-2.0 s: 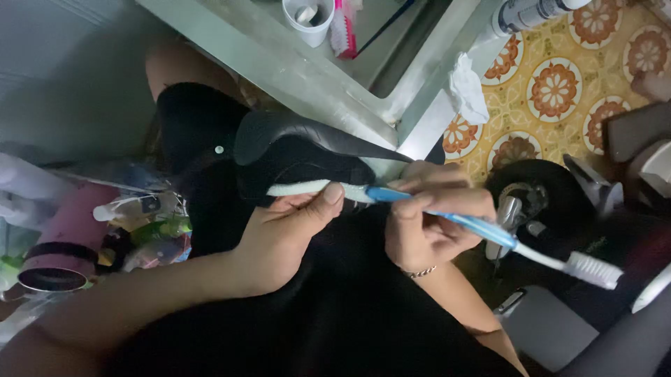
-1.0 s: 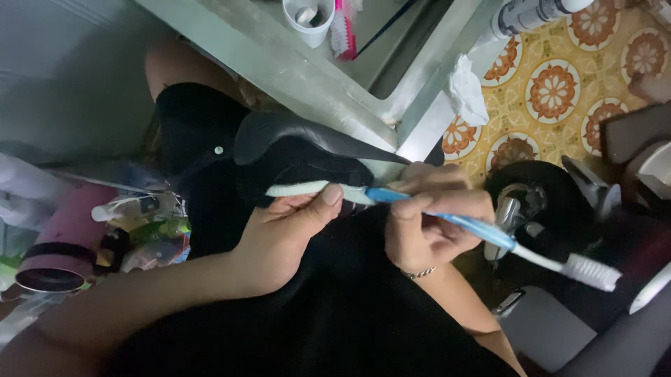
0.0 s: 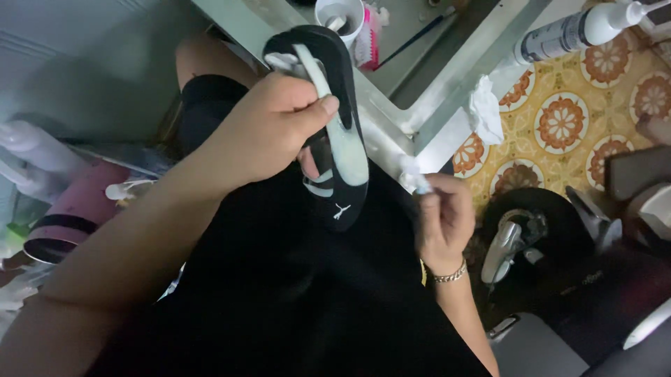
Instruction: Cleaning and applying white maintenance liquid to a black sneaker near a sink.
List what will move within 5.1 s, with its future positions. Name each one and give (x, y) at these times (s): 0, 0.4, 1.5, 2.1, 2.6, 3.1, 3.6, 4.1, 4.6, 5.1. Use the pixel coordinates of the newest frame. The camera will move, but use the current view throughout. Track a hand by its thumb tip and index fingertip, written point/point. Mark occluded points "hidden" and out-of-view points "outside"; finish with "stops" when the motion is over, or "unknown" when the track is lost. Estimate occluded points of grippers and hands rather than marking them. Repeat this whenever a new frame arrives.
black sneaker with pale stripe: (329, 128) (345, 128) (357, 136) (360, 139) (360, 137) (355, 141) stops
blue and white toothbrush: (421, 184) (410, 183) (419, 191) (430, 185) (426, 189) (410, 208) (421, 203) (417, 214) (421, 204) (407, 204)
left hand: (334, 105)/(332, 136) (352, 123)/(333, 158) (359, 148)/(350, 177) (360, 151)/(341, 182) (359, 149)/(346, 180) (357, 147)/(349, 177) (358, 142)/(346, 172) (356, 143)/(345, 175) (358, 138)/(345, 171) (360, 144)/(349, 174)
right hand: (430, 193)/(430, 181) (411, 187)/(416, 181) (421, 187)/(427, 188) (427, 189)/(435, 185) (426, 189)/(433, 185) (410, 212)/(416, 203) (423, 202)/(429, 195) (417, 215)/(425, 209) (422, 205)/(427, 203) (409, 204)/(413, 195)

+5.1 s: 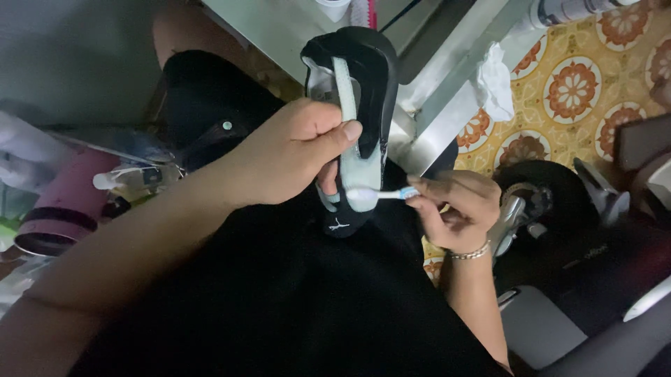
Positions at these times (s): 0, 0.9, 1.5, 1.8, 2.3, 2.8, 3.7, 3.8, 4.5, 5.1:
blue and white toothbrush: (410, 193) (406, 195) (417, 191) (412, 201) (424, 196) (420, 185) (573, 117) (536, 95) (489, 190) (460, 199)
crumpled white tissue: (494, 83) (494, 83) (494, 83) (494, 83) (494, 83) (494, 83) (494, 83) (489, 83) (396, 178) (388, 169)
left hand: (359, 130)/(347, 163) (354, 132)/(336, 164) (355, 133)/(340, 164) (357, 133)/(342, 164) (357, 133)/(334, 167) (355, 133)/(337, 165) (347, 133)/(335, 161) (344, 132)/(333, 160) (356, 124)/(346, 151) (357, 131)/(337, 161)
right hand: (411, 193)/(416, 183) (407, 196)/(414, 187) (416, 192)/(425, 182) (413, 204)/(416, 190) (426, 194)/(432, 180) (421, 183)/(427, 183) (507, 102)/(524, 113) (480, 94)/(499, 107) (392, 178)/(435, 207) (372, 164)/(404, 202)

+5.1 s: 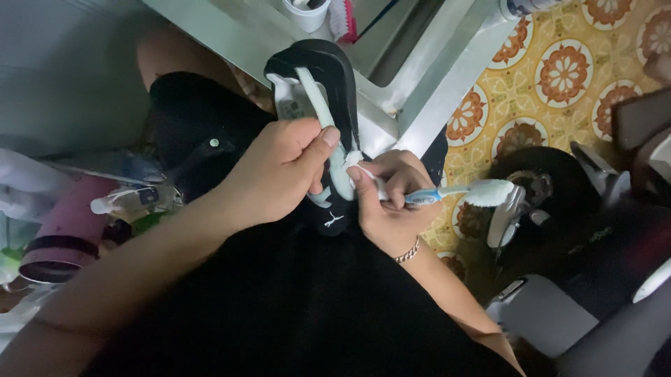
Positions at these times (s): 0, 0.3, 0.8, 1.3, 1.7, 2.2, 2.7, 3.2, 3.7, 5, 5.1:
black sneaker with pale stripe: (323, 134) (334, 141) (310, 127) (325, 133) (327, 135) (326, 134) (333, 132) (337, 134) (332, 135) stops
blue and white toothbrush: (446, 193) (486, 140) (515, 146) (510, 174) (477, 191) (478, 201) (467, 230) (483, 212) (496, 173) (490, 207) (511, 164)
crumpled white tissue: (363, 171) (394, 143) (492, 155) (411, 168) (379, 176) (374, 184) (371, 189) (385, 184) (404, 153) (391, 188) (423, 153)
left hand: (337, 135)/(321, 166) (339, 144)/(326, 171) (308, 126)/(304, 157) (324, 136)/(320, 172) (328, 135)/(331, 165) (331, 138)/(333, 170) (344, 149)/(327, 184) (343, 157)/(328, 188) (339, 155)/(328, 178) (338, 141)/(331, 166) (332, 140)/(333, 163)
right hand: (357, 166)/(391, 200) (393, 145)/(421, 167) (478, 166)/(476, 153) (405, 162)/(436, 192) (392, 182)/(411, 202) (366, 187)/(417, 201) (356, 178)/(402, 214) (370, 174)/(408, 205) (393, 141)/(425, 175) (375, 189)/(421, 211) (413, 147)/(446, 176)

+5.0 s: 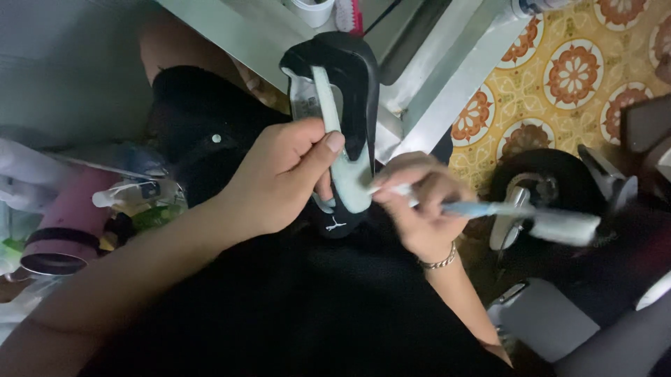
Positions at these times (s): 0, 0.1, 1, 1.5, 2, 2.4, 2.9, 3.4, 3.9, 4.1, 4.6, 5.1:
black sneaker with pale stripe: (340, 132) (335, 132) (291, 136) (310, 124) (314, 123) (308, 121) (310, 122) (312, 134) (322, 133) (323, 133) (355, 150) (364, 161)
blue and white toothbrush: (498, 210) (521, 165) (620, 29) (534, 228) (509, 244) (496, 243) (597, 168) (596, 85) (581, 97) (589, 174) (515, 205) (500, 260)
crumpled white tissue: (396, 191) (430, 153) (387, 121) stops
white squeeze bottle with nozzle: (537, 5) (537, 5) outside (431, 169) (389, 167) (379, 162) (402, 131) (516, 55) (533, 55) stops
left hand: (342, 140)/(335, 166) (336, 139)/(337, 162) (298, 188)/(312, 183) (355, 172)/(363, 167) (359, 174)/(365, 167) (355, 170)/(361, 161) (352, 161)/(363, 168) (326, 156)/(348, 141) (336, 160)/(358, 153) (337, 167)/(362, 150) (385, 233)/(387, 159) (388, 258)/(394, 178)
right hand: (380, 190)/(427, 213) (419, 146)/(453, 176) (525, 2)/(575, 4) (456, 149)/(505, 189) (481, 145)/(511, 197) (485, 157)/(514, 209) (457, 140)/(503, 160) (487, 61)/(546, 50) (477, 77)/(549, 62) (537, 163)/(580, 120) (491, 185)/(497, 170) (447, 201)/(474, 215)

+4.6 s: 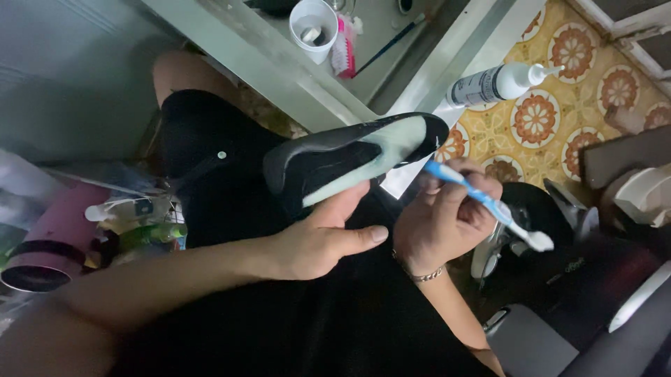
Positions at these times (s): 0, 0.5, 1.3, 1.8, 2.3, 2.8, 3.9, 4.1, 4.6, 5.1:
black sneaker with pale stripe: (353, 159) (361, 169) (356, 175) (355, 177) (354, 177) (353, 174) (347, 173) stops
blue and white toothbrush: (488, 202) (476, 242) (485, 246) (491, 242) (492, 241) (508, 239) (508, 215) stops
left hand: (380, 229)/(380, 170) (383, 252)/(386, 186) (380, 251)/(390, 187) (380, 250)/(394, 190) (377, 249)/(386, 192) (362, 212)/(390, 203) (375, 209)/(390, 210) (378, 210)/(394, 216) (373, 209)/(393, 205) (376, 212)/(392, 220)
right hand: (467, 186)/(471, 176) (432, 193)/(454, 206) (424, 197)/(457, 212) (429, 192)/(462, 210) (432, 193)/(460, 213) (481, 199)/(482, 204) (451, 208)/(461, 205) (446, 207)/(457, 204) (447, 202)/(467, 197) (443, 197)/(459, 199)

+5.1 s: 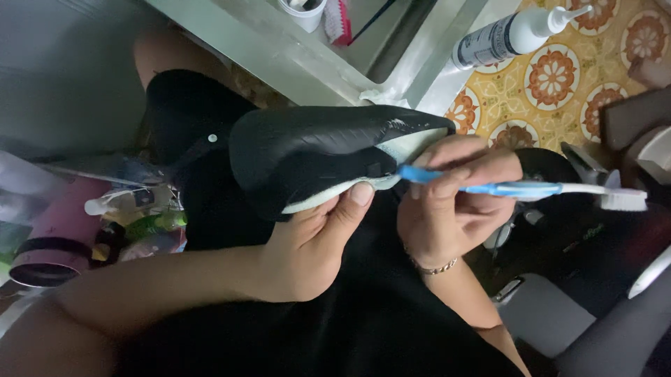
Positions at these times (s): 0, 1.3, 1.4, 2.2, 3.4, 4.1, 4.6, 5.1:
black sneaker with pale stripe: (335, 155) (218, 76) (214, 80) (201, 58) (315, 132) (316, 135) (312, 138) (312, 142)
blue and white toothbrush: (522, 190) outside stops
thin dark blue paintbrush: (373, 20) (373, 20) (358, 21) outside hidden (619, 231) (598, 230) (583, 219)
left hand: (372, 196)/(391, 203) (188, 86)/(222, 94) (180, 83)/(210, 91) (178, 64)/(220, 69) (335, 169)/(360, 181) (331, 177)/(358, 180) (325, 186)/(348, 180) (331, 198)/(349, 202)
right hand: (445, 176)/(464, 177) (375, 26)/(385, 11) (384, 28)/(392, 29) outside (453, 173)/(486, 173) (445, 175)/(484, 180) stops

